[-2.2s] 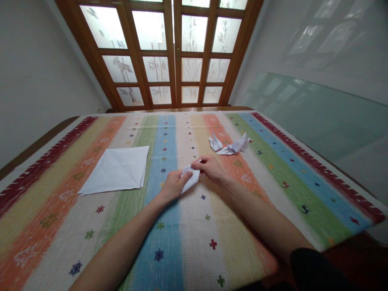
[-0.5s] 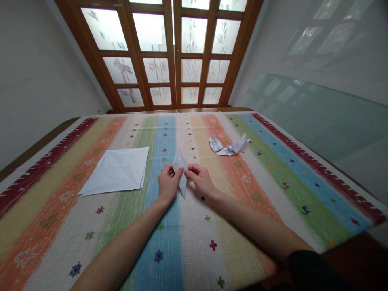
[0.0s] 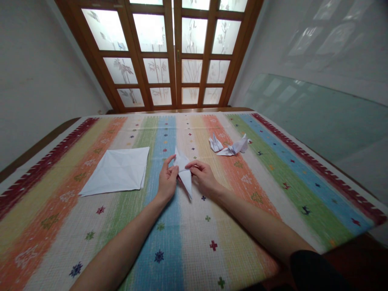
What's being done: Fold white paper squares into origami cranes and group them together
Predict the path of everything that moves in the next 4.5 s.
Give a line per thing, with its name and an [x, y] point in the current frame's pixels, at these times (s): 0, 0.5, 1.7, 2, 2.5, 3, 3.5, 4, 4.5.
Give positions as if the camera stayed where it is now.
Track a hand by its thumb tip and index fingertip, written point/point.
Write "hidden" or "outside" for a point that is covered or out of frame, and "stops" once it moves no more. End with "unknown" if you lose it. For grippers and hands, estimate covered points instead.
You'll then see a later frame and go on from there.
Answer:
white origami crane: [183, 172] [185, 173] [186, 175] [184, 170] [187, 171] [185, 165] [186, 175] [187, 168] [186, 164]
left hand: [179, 167]/[177, 157] [185, 176]/[183, 170] [186, 171]/[186, 169] [185, 170]/[182, 168] [187, 172]/[186, 169] [188, 172]/[188, 171] [183, 169]/[181, 160] [188, 177]/[184, 170] [186, 171]/[178, 172]
right hand: [188, 169]/[187, 168] [189, 173]/[190, 169] [185, 175]/[184, 168] [189, 171]/[193, 164] [189, 172]/[190, 173] [191, 171]/[194, 171] [192, 170]/[191, 170] [189, 174]/[191, 171] [187, 172]/[191, 161]

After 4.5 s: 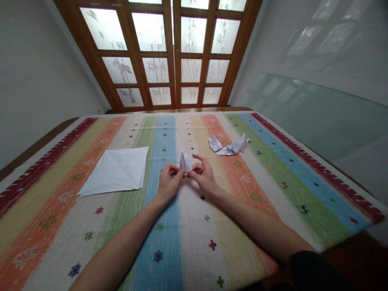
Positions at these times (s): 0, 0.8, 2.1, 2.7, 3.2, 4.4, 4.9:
white origami crane: [185, 163] [183, 168] [183, 177] [180, 182] [182, 175] [184, 167] [185, 162]
left hand: [185, 170]/[177, 172] [189, 175]/[188, 172] [184, 170]/[181, 174] [178, 167]/[176, 173] [179, 167]/[177, 168] [172, 166]/[165, 166] [169, 164]/[163, 162]
right hand: [186, 172]/[191, 160] [184, 178]/[189, 176] [184, 175]/[186, 177] [180, 187]/[183, 183] [183, 180]/[185, 171] [198, 165]/[201, 164] [202, 160]/[204, 159]

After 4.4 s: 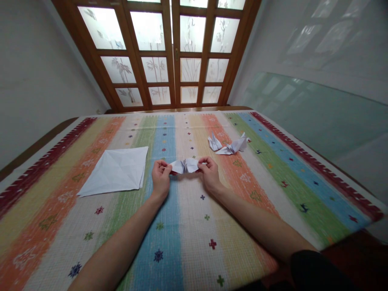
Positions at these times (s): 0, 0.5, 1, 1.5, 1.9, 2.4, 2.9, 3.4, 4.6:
white origami crane: [184, 167] [185, 161] [185, 171] [185, 168] [184, 166] [181, 164] [179, 162] [177, 170] [182, 178]
left hand: [172, 165]/[165, 166] [169, 163]/[163, 162] [178, 169]/[175, 163] [179, 166]/[177, 171] [171, 162]/[172, 165] [165, 157]/[165, 164] [162, 159]/[159, 161] [175, 165]/[174, 163] [187, 175]/[188, 177]
right hand: [198, 164]/[201, 163] [202, 160]/[204, 158] [192, 169]/[192, 163] [190, 164]/[191, 170] [197, 163]/[194, 168] [198, 163]/[196, 168] [192, 167]/[190, 171] [183, 177]/[182, 183] [188, 174]/[182, 173]

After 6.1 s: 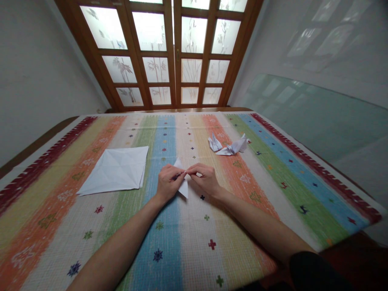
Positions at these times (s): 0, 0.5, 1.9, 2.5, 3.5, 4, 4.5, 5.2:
white origami crane: [182, 178] [183, 177] [188, 178] [183, 168] [226, 140] stops
left hand: [186, 172]/[186, 175] [186, 171]/[186, 173] [184, 172]/[186, 168] [171, 162]/[169, 161] [170, 161]/[168, 163] [174, 166]/[174, 164] [128, 188]/[131, 178] [125, 184]/[124, 186]
right hand: [190, 173]/[186, 176] [187, 171]/[187, 172] [188, 169]/[189, 164] [193, 165]/[196, 162] [225, 150]/[230, 148] [219, 153]/[224, 150] [216, 154]/[220, 151] [214, 169]/[215, 164]

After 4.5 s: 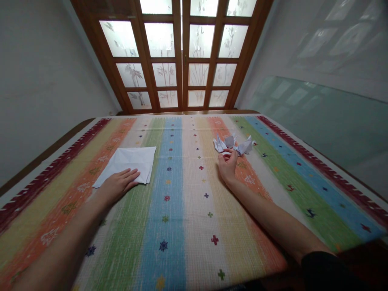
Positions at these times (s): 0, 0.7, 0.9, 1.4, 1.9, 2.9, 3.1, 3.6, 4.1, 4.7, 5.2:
white paper square: [129, 166] [128, 164] [134, 158] [192, 177] [195, 177] [198, 167] [196, 162] [197, 182] [194, 178] [190, 174] [193, 168]
left hand: [137, 184]/[139, 175] [135, 180]/[134, 182] [136, 165]/[133, 170] [208, 203]/[209, 204] [176, 185]/[184, 182] [174, 169]/[173, 164] [168, 165]/[166, 160] [181, 177]/[181, 164] [190, 192]/[192, 179] [190, 198]/[193, 183] [178, 175]/[180, 171]
right hand: [220, 155]/[225, 152] [218, 169]/[219, 164] [219, 170]/[219, 166] [212, 188]/[204, 179] [214, 188]/[206, 185] [217, 177]/[215, 176] [218, 173]/[217, 173] [215, 167]/[217, 161] [216, 175]/[211, 175] [209, 182]/[209, 186] [210, 173]/[211, 160]

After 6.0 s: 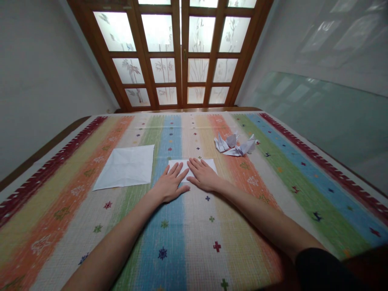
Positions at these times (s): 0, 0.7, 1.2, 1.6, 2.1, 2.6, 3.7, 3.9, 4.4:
white paper square: [192, 171] [192, 170] [192, 170] [191, 169] [186, 168] [185, 167] [183, 166] [180, 161] [193, 174]
left hand: [188, 186]/[188, 170] [187, 180]/[183, 164] [199, 186]/[194, 183] [200, 185]/[195, 182] [190, 180]/[186, 183] [191, 179]/[198, 174] [185, 174]/[185, 177] [178, 168]/[179, 170] [185, 166]/[179, 159]
right hand: [187, 178]/[186, 164] [211, 181]/[206, 176] [206, 183]/[205, 185] [209, 180]/[207, 182] [206, 179]/[202, 176] [208, 178]/[203, 176] [216, 176]/[215, 179] [217, 173]/[214, 171] [209, 184]/[200, 183]

